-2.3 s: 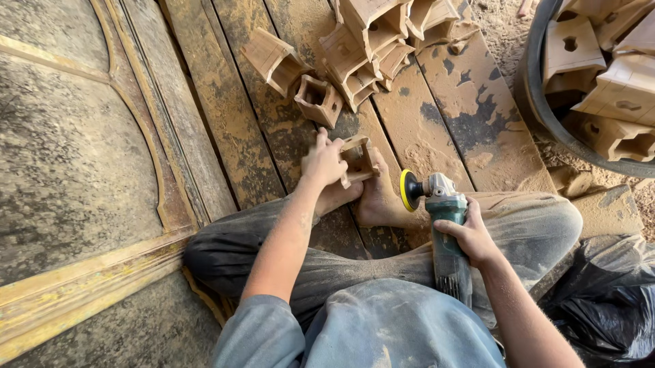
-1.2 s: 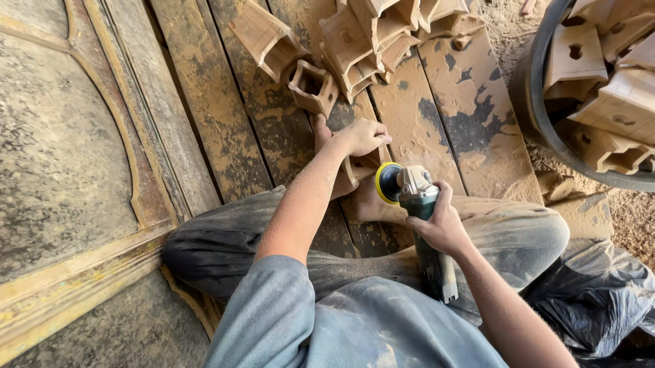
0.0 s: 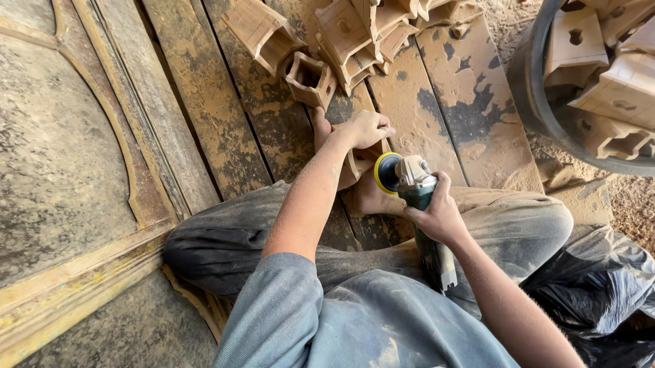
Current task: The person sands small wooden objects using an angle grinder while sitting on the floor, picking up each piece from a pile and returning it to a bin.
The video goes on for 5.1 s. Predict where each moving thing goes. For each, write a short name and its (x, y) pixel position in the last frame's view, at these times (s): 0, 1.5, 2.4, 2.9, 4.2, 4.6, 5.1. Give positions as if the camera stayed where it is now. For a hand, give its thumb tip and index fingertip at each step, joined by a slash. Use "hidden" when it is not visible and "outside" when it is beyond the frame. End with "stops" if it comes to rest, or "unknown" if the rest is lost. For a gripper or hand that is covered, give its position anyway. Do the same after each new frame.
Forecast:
hollow square wooden holder: (364, 153) (367, 153) (365, 156) (366, 154) (372, 144) stops
left hand: (392, 132)/(388, 137) (392, 129)/(388, 135) (393, 131)/(390, 135) (393, 130)/(387, 135) (398, 121)/(392, 128) stops
right hand: (405, 209)/(431, 178) (412, 205)/(439, 175) (414, 205)/(443, 175) (420, 202)/(448, 174) (400, 218)/(422, 185) (414, 216)/(441, 186) (401, 215)/(427, 185)

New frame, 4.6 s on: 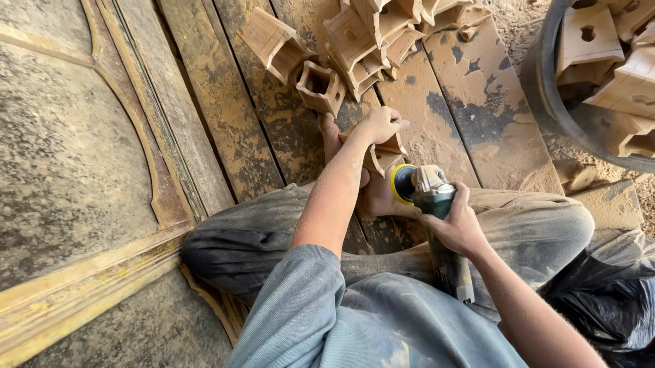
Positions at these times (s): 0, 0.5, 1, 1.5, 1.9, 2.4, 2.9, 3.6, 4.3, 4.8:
green angle grinder with yellow sanding disc: (438, 212) (426, 211) (430, 209) (419, 211) (428, 212) (421, 213) (422, 212) (426, 211) (457, 229) (453, 230)
hollow square wooden holder: (381, 149) (382, 146) (382, 147) (381, 150) (381, 151) (381, 151) (380, 152) (380, 150) (375, 136) (366, 145)
left hand: (407, 123)/(401, 130) (409, 122)/(402, 129) (409, 123)/(403, 130) (408, 126)/(403, 133) (409, 127)/(404, 134) (408, 127)/(404, 134) (405, 130)/(404, 135) (406, 129)/(403, 135) (365, 121)/(383, 102) (360, 159)/(351, 134)
right hand: (423, 217)/(450, 187) (410, 217)/(436, 186) (416, 216)/(442, 186) (406, 221)/(428, 188) (414, 218)/(438, 187) (409, 220)/(430, 188) (409, 219)/(431, 188) (413, 219)/(435, 187) (441, 232)/(474, 202) (436, 232)/(468, 200)

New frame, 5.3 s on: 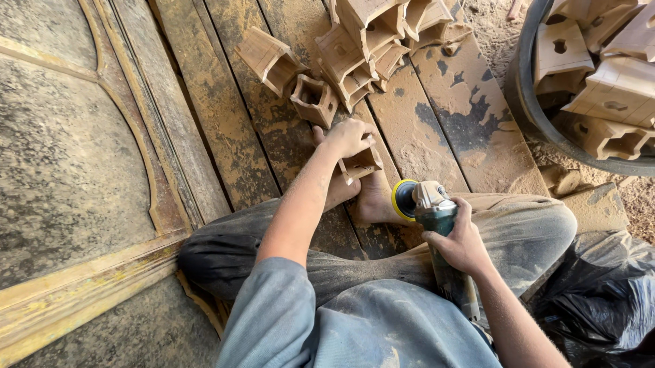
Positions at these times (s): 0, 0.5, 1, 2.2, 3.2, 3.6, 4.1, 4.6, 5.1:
green angle grinder with yellow sanding disc: (440, 229) (443, 224) (458, 230) (499, 247) (459, 216) (449, 216) (435, 220) (550, 229) (449, 210)
hollow square wooden holder: (358, 159) (358, 157) (337, 141) (381, 144) (374, 165) (375, 167) (374, 162) (362, 151) (375, 158)
left hand: (373, 140)/(376, 137) (357, 150)/(338, 124) (322, 157)/(301, 128) (362, 148)/(367, 136) (366, 184)/(369, 145) (379, 186)/(367, 144) (379, 186)/(364, 144) (368, 171)/(353, 130) (384, 176)/(369, 137)
right hand: (423, 232)/(451, 200) (425, 226)/(455, 196) (441, 229)/(475, 202) (486, 237)/(526, 216) (444, 209)/(478, 181) (430, 215)/(460, 186) (422, 228)/(448, 192) (536, 225)/(566, 192) (432, 209)/(461, 178)

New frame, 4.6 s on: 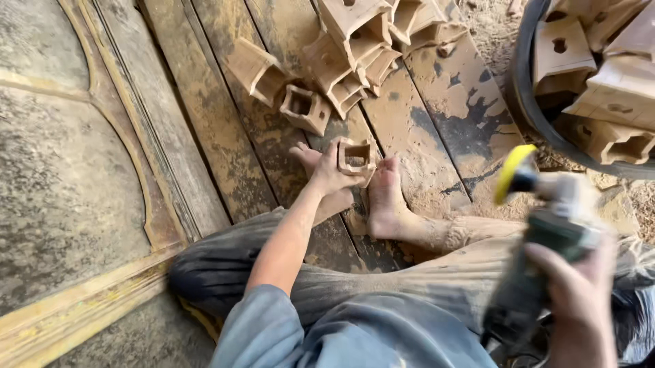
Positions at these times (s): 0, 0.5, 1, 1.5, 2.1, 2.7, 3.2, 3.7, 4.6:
green angle grinder with yellow sanding disc: (542, 250) (442, 222) (425, 226) (420, 223) (425, 204) (438, 208) (441, 211) (480, 230) (480, 236)
hollow square wooden holder: (355, 159) (368, 167) (370, 170) (370, 169) (372, 175) (371, 177) (371, 179) (383, 183) (386, 174)
left hand: (363, 179)/(345, 138) (378, 184)/(362, 145) (371, 188)/(362, 151) (379, 188)/(366, 153) (376, 196)/(369, 158) (372, 189)/(366, 157) (377, 188)/(366, 158) (386, 194)/(387, 169) (368, 187)/(389, 182)
right hand: (528, 246)/(561, 211) (424, 222)/(455, 188) (409, 230)/(433, 194) (406, 228)/(432, 194) (407, 207)/(436, 173) (426, 206)/(454, 176) (426, 207)/(457, 178) (462, 226)/(505, 203) (464, 229)/(506, 206)

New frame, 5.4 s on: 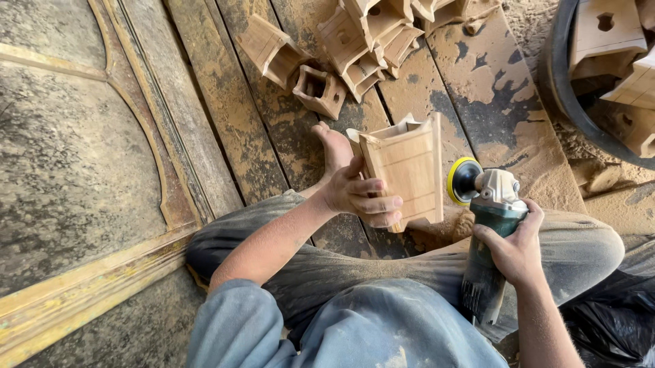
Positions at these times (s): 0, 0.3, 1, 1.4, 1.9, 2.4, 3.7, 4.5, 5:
green angle grinder with yellow sanding disc: (493, 230) (496, 232) (503, 238) (490, 233) (478, 230) (448, 223) (488, 236) (478, 226) (451, 212)
hollow square wooden holder: (403, 172) (385, 157) (386, 180) (384, 173) (388, 159) (386, 161) (377, 160) (397, 149) (391, 150)
left hand: (403, 210)/(398, 210) (410, 185)/(387, 159) (406, 187)/(397, 161) (402, 175)/(390, 146) (396, 179)/(381, 133) (386, 187)/(380, 140) (389, 155)/(375, 126) (391, 172)/(393, 126) (390, 174)/(385, 129)
right hand: (478, 229)/(523, 204) (480, 231)/(523, 205) (489, 228)/(537, 209) (473, 227)/(518, 203) (460, 223)/(500, 198) (431, 219)/(461, 190) (475, 229)/(509, 208) (461, 221)/(498, 195) (432, 211)/(462, 176)

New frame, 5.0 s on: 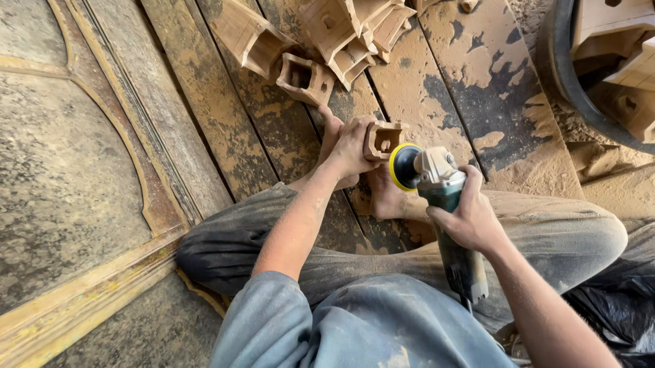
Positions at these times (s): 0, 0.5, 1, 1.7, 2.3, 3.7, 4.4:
green angle grinder with yellow sanding disc: (447, 209) (459, 206) (482, 231) (485, 233) (448, 223) (434, 226) (440, 225)
hollow square wooden holder: (383, 141) (382, 138) (382, 180) (385, 166) (373, 161) stops
left hand: (382, 165)/(376, 118) (382, 166)/(376, 120) (377, 204)/(373, 165) (391, 190)/(384, 145) (381, 180)/(363, 142) stops
right hand: (427, 208)/(458, 169) (440, 209)/(473, 174) (467, 226)/(508, 198) (469, 228)/(510, 199) (430, 223)/(462, 184) (415, 232)/(444, 193) (423, 229)/(453, 193)

